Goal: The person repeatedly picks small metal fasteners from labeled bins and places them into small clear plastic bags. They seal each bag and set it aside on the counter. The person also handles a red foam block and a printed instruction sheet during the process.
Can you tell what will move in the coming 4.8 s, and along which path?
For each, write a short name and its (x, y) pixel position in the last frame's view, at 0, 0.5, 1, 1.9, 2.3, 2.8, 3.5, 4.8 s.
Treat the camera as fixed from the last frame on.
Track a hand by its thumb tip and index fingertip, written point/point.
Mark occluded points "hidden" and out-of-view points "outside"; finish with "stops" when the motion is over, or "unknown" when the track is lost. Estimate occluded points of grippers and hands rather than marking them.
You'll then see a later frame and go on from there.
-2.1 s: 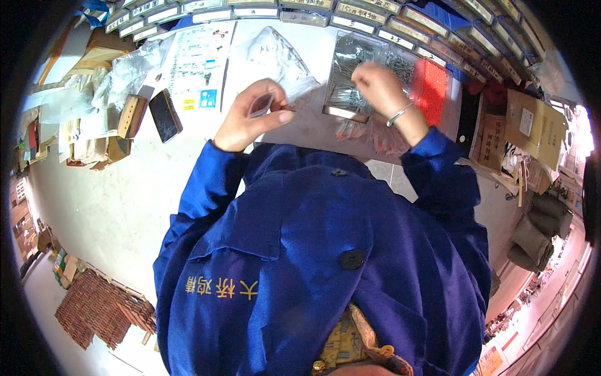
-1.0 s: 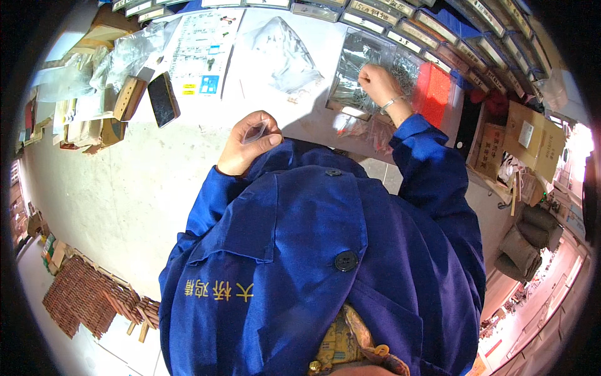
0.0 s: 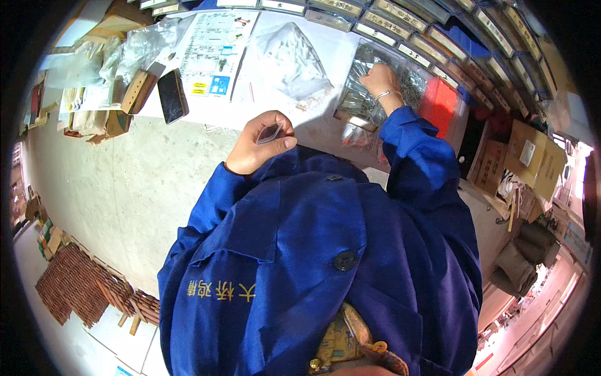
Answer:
small clear zip bag: (269, 133) (310, 119) (327, 102) (372, 88) (332, 104) (321, 129) (320, 128) (363, 111)
short steel pins: hidden hidden hidden hidden hidden hidden (416, 112) (399, 109)
left hand: (295, 143)/(288, 137) (327, 147)/(325, 126) (354, 137)/(368, 108) (390, 60)/(413, 83) (357, 121)/(353, 111) (345, 142)/(342, 135) (343, 139)/(341, 132) (391, 118)/(390, 109)
right hand: (364, 79)/(370, 76) (390, 115)/(394, 110) (360, 122)/(357, 105) (382, 74)/(368, 63) (411, 105)/(413, 104) (391, 107)/(394, 104) (420, 111)/(415, 117) (410, 105)/(405, 113)

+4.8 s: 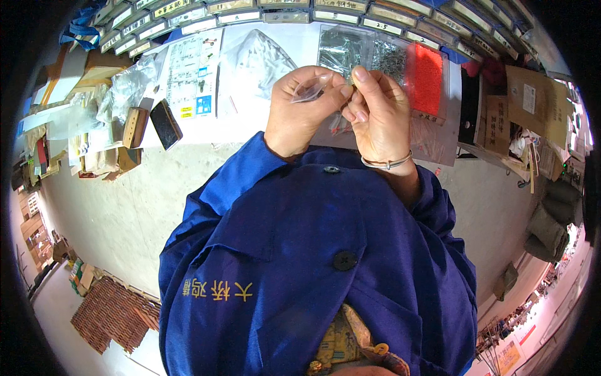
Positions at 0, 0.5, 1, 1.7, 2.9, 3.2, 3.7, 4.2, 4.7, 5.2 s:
small clear zip bag: (316, 93) (315, 93) (314, 93) (324, 101) (295, 129) (300, 125) stops
left hand: (346, 91)/(345, 83) (343, 87)/(344, 84) (348, 88)/(344, 81) (360, 125)/(361, 109) (328, 141)/(321, 133) (330, 139)/(326, 130) stops
right hand: (361, 72)/(360, 82) (360, 71)/(361, 84) (363, 71)/(360, 82) (335, 92)/(332, 87) (431, 90)/(426, 92) (440, 91)/(432, 90) (443, 91)/(434, 89) (441, 93)/(438, 90) (438, 94)/(435, 90) (450, 93)/(434, 85)

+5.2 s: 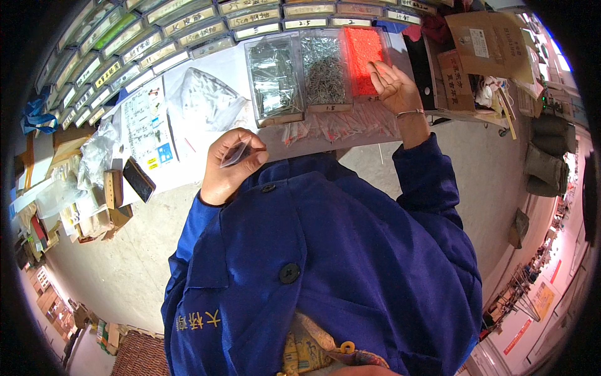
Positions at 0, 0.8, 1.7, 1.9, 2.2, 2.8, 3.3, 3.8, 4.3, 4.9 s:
pinch of small orange plastic pieces: hidden hidden hidden hidden (328, 90) (301, 102) (306, 104) (306, 100) (305, 102) (306, 105)
right hand: (393, 66)/(376, 63) (376, 71)/(371, 70) (365, 71)/(365, 76) (367, 71)/(361, 71) (343, 72)/(318, 74) (307, 102)/(283, 84) (312, 95)/(291, 84) (310, 106)/(289, 84) (312, 101)/(289, 85) (316, 94)/(286, 92)

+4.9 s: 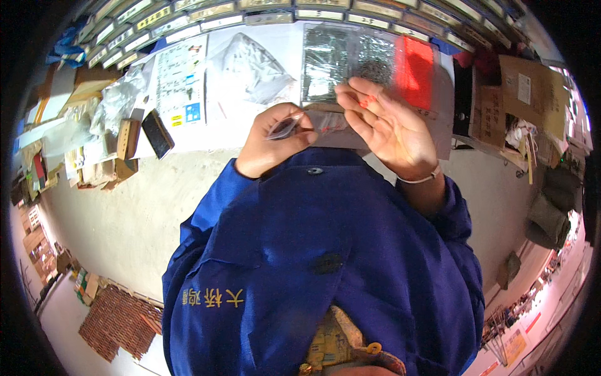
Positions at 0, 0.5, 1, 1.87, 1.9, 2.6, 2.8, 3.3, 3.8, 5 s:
small clear zip bag: (286, 126) (297, 125) (312, 127) (314, 119) (315, 117) (320, 111) (320, 114) (309, 116) (343, 156) (378, 139)
small clear zip bag: (232, 106) (232, 106) (232, 106) (232, 106) (232, 106) (232, 106) (232, 106) (232, 106) (232, 106) (213, 108)
pinch of small orange plastic pieces: (368, 101) (323, 133) (317, 138) hidden hidden hidden hidden hidden hidden hidden
left hand: (311, 140)/(307, 128) (317, 127)/(304, 114) (321, 129)/(314, 116) (332, 136)/(339, 115) (330, 131)/(335, 113) (312, 106)/(312, 103) (314, 108)/(313, 107) (292, 95)/(299, 95) (301, 125)/(302, 124) (222, 115)/(216, 112)
right hand: (381, 93)/(351, 82) (334, 121)/(306, 122) (331, 124)/(311, 123) (335, 113)/(330, 105) (339, 111)/(334, 104) (335, 110)/(333, 105) (327, 107)/(330, 104) (354, 107)/(351, 96) (360, 151)/(361, 151) (380, 135)/(380, 132)

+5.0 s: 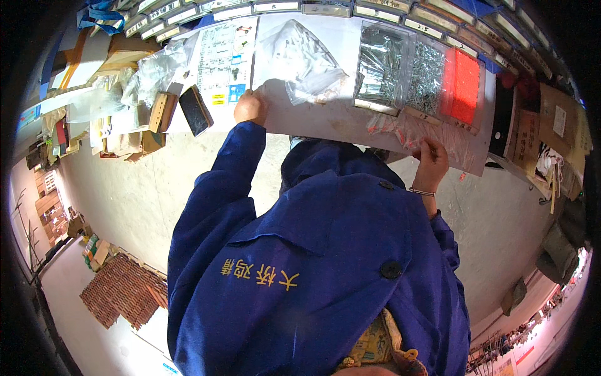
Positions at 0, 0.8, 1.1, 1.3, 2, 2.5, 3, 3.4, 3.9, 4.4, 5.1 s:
small clear zip bag: (256, 91) (326, 121) (329, 126) (329, 132) (336, 140) (336, 143) (273, 159) (271, 163) (290, 154) (285, 161) (247, 155)
left hand: (265, 100)/(259, 96) (329, 132)/(323, 132) (325, 123)/(331, 125) (326, 124)/(329, 129) (333, 140)/(328, 142) (338, 156)/(333, 160) (278, 173)/(271, 178) (271, 165)/(269, 169) (282, 167)/(292, 125) (304, 172)/(305, 152) (269, 157)/(265, 146)
right hand: (424, 143)/(424, 140) (347, 125)/(345, 119) (342, 129)/(338, 118) (338, 132)/(335, 119) (341, 140)/(340, 135) (348, 136)/(344, 131) (288, 161)/(282, 159) (280, 183)/(269, 169) (300, 174)/(298, 164) (301, 170)/(292, 165) (332, 84)/(336, 81)

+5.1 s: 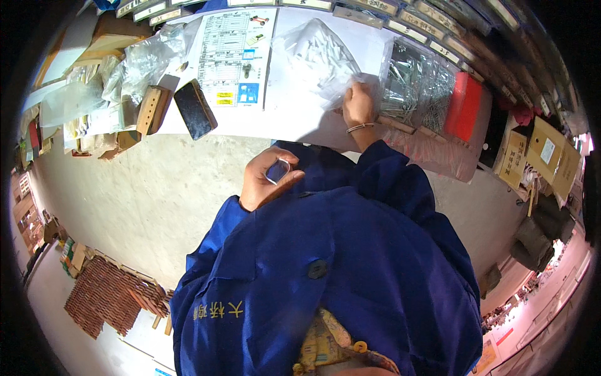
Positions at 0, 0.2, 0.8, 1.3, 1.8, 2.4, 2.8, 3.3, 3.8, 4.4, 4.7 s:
small clear zip bag: (278, 172) (271, 165) (278, 136) (295, 137) (300, 152) (326, 146) (324, 141) (322, 157) (318, 143) (354, 138) (353, 136)
long steel rods: hidden hidden hidden hidden hidden hidden hidden hidden (401, 96) (447, 117) (428, 103)
left hand: (301, 175)/(295, 162) (294, 167)/(287, 156) (300, 142)/(293, 129) (320, 142)/(310, 128) (324, 155)/(312, 143) (346, 161)/(344, 140) (350, 162)/(352, 143) (346, 176)/(354, 157) (341, 154)/(351, 136) (368, 148)/(373, 134) (368, 147)/(373, 129)
right hand: (346, 91)/(350, 88) (346, 79)/(354, 76) (352, 87)/(357, 89) (347, 91)/(351, 86) (352, 76)/(358, 75) (356, 148)/(351, 142) (419, 104)/(416, 97) (393, 103)/(394, 98) (410, 101)/(411, 98) (438, 113)/(434, 116) (415, 95)/(414, 98)

